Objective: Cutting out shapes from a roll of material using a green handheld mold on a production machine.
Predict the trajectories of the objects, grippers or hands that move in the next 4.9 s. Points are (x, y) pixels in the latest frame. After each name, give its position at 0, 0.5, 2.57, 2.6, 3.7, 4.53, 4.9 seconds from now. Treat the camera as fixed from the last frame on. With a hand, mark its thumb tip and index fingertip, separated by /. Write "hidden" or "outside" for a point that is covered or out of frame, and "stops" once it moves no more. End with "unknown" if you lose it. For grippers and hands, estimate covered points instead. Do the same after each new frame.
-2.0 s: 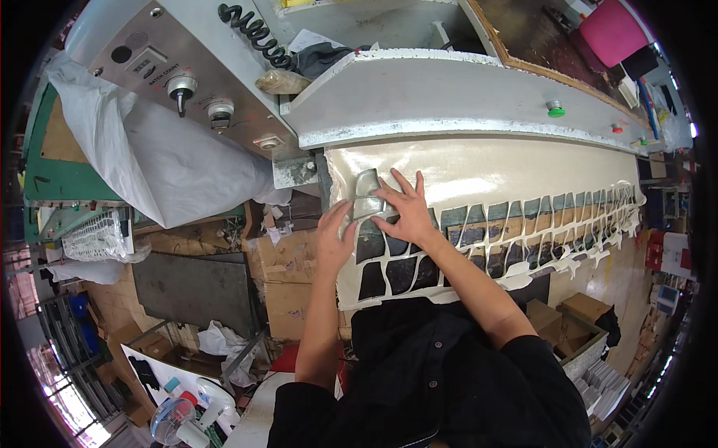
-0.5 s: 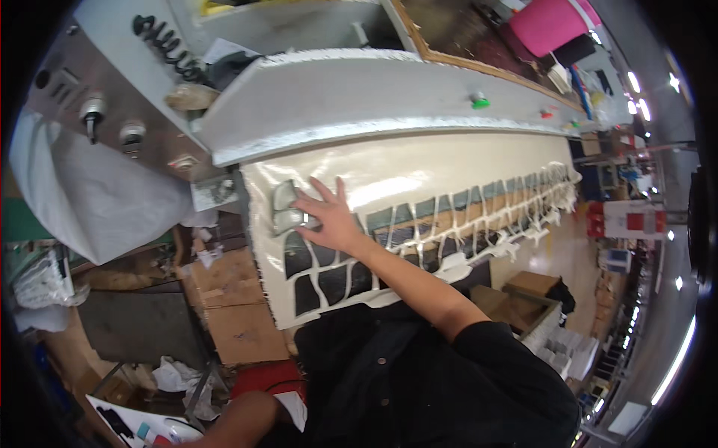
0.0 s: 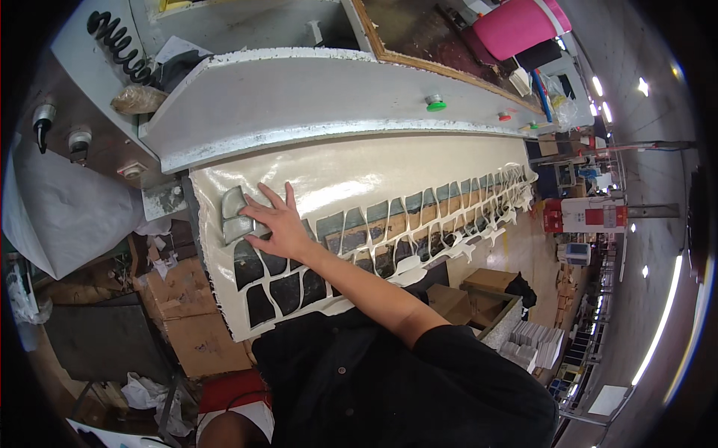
sliding cutting board tray: (365, 235) (365, 235) (377, 190) (378, 192) (375, 239) stops
right hand: (249, 239)/(242, 211) (257, 230)/(252, 202) (347, 232)/(356, 213) (345, 235)/(355, 214) (280, 226)/(291, 219) (276, 227)/(285, 222) (273, 225)/(283, 221)

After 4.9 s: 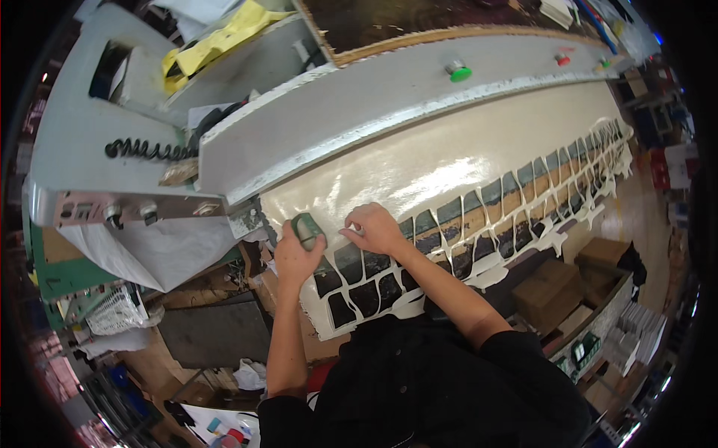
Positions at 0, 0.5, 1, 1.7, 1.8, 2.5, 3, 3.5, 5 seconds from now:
green metal cutting mold: (306, 231) (334, 223) (337, 220) (343, 217) (342, 215) (314, 180) hidden hidden (361, 208)
cream glossy material sheet: (438, 204) (438, 204) (438, 204) (438, 204) (438, 204) (416, 177) (410, 212) stops
sliding cutting board tray: (443, 237) (443, 237) (443, 237) (443, 237) (443, 237) (414, 194) (417, 194) (419, 197) (449, 233)
left hand: (322, 235)/(291, 222) (319, 233)/(337, 210) (341, 260)/(323, 236) (350, 266)/(331, 239) (348, 265)/(329, 237) (414, 263)/(411, 241) (413, 247)/(401, 228) (413, 250)/(401, 237) (357, 236)/(344, 222)
right hand: (343, 232)/(352, 227) (356, 222)/(364, 183) (346, 244)/(338, 215) (352, 241)/(345, 211) (350, 239)/(344, 209) (431, 80)/(444, 104) (420, 250)/(420, 223) (424, 245)/(424, 226) (364, 231)/(366, 204)

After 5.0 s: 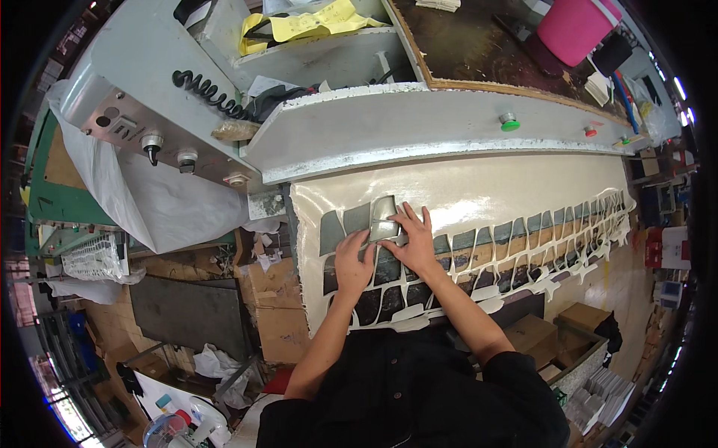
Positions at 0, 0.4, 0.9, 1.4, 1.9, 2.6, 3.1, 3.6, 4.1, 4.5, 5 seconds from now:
green metal cutting mold: (385, 220) (382, 218) (377, 191) hidden hidden (380, 192) (408, 215) (410, 221) (410, 218) (407, 197) hidden
cream glossy material sheet: (460, 227) (460, 227) (465, 213) (422, 202) (437, 238) (437, 238) (437, 238) (437, 238) (437, 238) (480, 208) (487, 184)
sliding cutting board tray: (460, 261) (460, 261) (470, 237) (423, 216) (435, 223) (481, 256) (481, 256) (481, 256) (481, 256) (481, 236) (468, 212)
left hand: (374, 245)/(366, 229) (371, 244)/(367, 235) (360, 227)/(351, 213) (416, 262)/(411, 243) (421, 256)/(416, 241) (400, 208)/(367, 189) (399, 232)/(406, 203) (403, 263)/(396, 233) (406, 261)/(397, 233) (402, 243)/(392, 214) (434, 265)/(434, 247)
right hand: (381, 241)/(390, 217) (389, 240)/(390, 217) (399, 207)/(403, 186) (428, 210)/(436, 208) (426, 255)/(434, 237) (422, 236)/(425, 235) (437, 228)/(443, 209) (409, 247)/(413, 216) (409, 242)/(414, 211) (412, 221)/(420, 186) (448, 212)/(455, 206)

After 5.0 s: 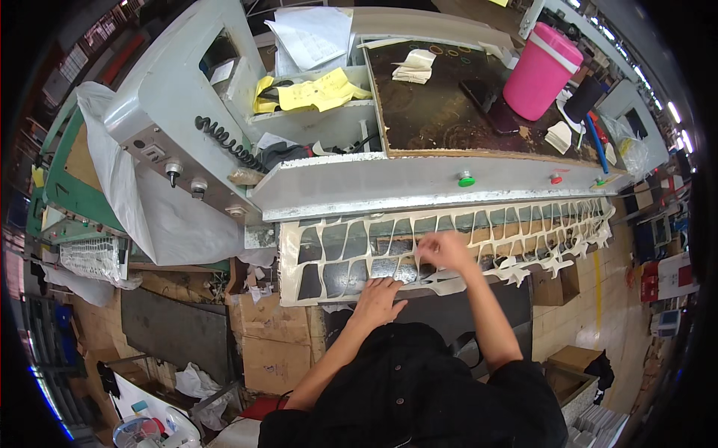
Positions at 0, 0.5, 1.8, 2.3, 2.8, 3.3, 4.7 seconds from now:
green metal cutting mold: hidden hidden (385, 284) (377, 284) (346, 284) (333, 290) (404, 258)
cream glossy material sheet: (443, 227) (450, 261) stops
sliding cutting board tray: (432, 253) (438, 251) (445, 294) stops
stack of cream cut pieces: hidden hidden hidden hidden (358, 285) (359, 293) (335, 266)
left hand: (402, 299)/(403, 283) (399, 293)/(397, 278) (371, 287)/(390, 267) (378, 298)/(372, 284) (347, 298)/(351, 287) (335, 300)/(346, 289) (389, 280)/(378, 262)
right hand: (415, 252)/(423, 248) (408, 294)/(414, 276) (405, 262)/(385, 265) (386, 298)/(381, 276) (354, 299)/(360, 272) (364, 284)/(357, 278) (397, 279)/(401, 255)

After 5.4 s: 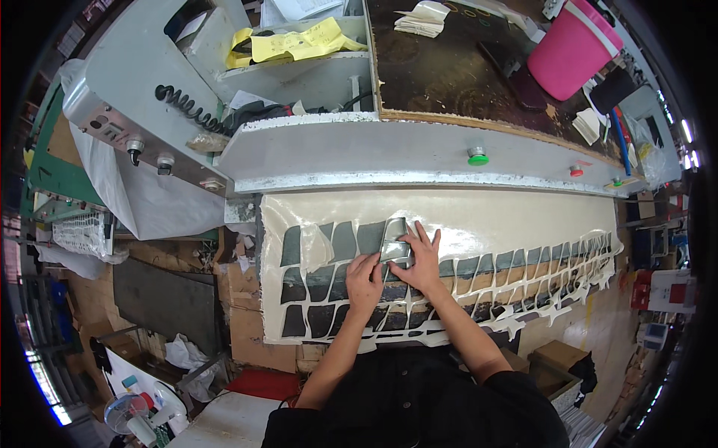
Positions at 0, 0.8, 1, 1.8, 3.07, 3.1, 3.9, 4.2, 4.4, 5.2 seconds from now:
green metal cutting mold: (395, 241) (391, 201) hidden hidden (417, 231) (416, 231) (421, 230) (425, 207) stops
cream glossy material sheet: (451, 253) (447, 224) (433, 222) (466, 249) (466, 249) (466, 249) (466, 249) (476, 236) (460, 224) (453, 224)
sliding cutting board tray: (454, 284) (438, 244) (431, 237) (453, 233) (447, 282) (447, 282) (447, 282) (448, 264) (444, 245) (444, 239)
left hand: (379, 264)/(377, 253) (400, 303)/(397, 284) (400, 290)/(397, 273) (399, 286)/(390, 269) (395, 279)/(373, 251) (393, 278)/(371, 252) (420, 277)/(407, 243) (414, 267)/(407, 242) (406, 271)/(403, 254) (404, 282)/(397, 266)
right hand: (391, 264)/(401, 240) (428, 169)/(437, 178) (421, 200)/(432, 203) (417, 285)/(432, 268) (424, 242)/(423, 214) (423, 242)/(429, 208) (415, 251)/(427, 221) (423, 226)/(436, 208) (431, 166)/(443, 179) (431, 278)/(438, 265)

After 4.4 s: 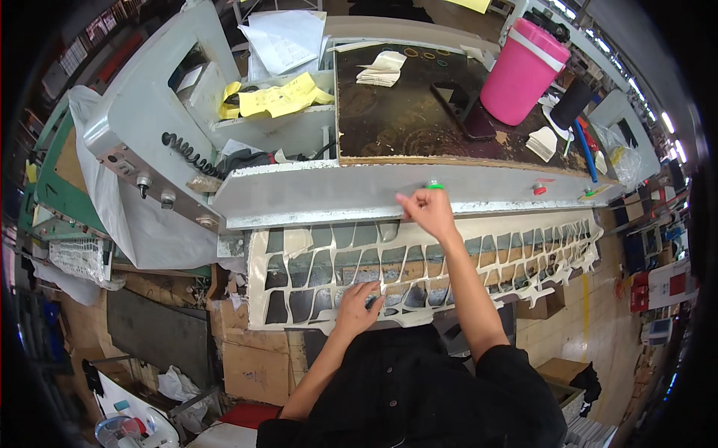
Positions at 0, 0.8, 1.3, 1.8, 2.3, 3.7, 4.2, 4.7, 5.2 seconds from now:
green metal cutting mold: (388, 231) (388, 231) (388, 231) (393, 261) (410, 266) (421, 233) (416, 239) (412, 245) (409, 250)
cream glossy material sheet: (424, 250) (424, 252) (424, 249) (430, 275) (430, 275) (439, 253) (442, 256) (446, 263) (443, 267)
sliding cutting board tray: (415, 271) (416, 266) (417, 274) (426, 308) (426, 308) (429, 271) (430, 267) (430, 273) (437, 295)
left hand: (382, 297)/(378, 281) (380, 306)/(373, 292) (394, 304)/(380, 286) (399, 310)/(380, 280) (405, 310)/(391, 279) (395, 297)/(391, 280) (390, 318)/(376, 303) (396, 313)/(377, 307) (410, 302)/(391, 275)
right hand: (396, 200)/(408, 211) (408, 303)/(412, 290) (422, 325)/(419, 314) (405, 271)/(399, 251) (415, 291)/(416, 264) (400, 201)/(410, 209) (426, 320)/(434, 299) (427, 315)/(433, 298) (393, 256)/(418, 227)

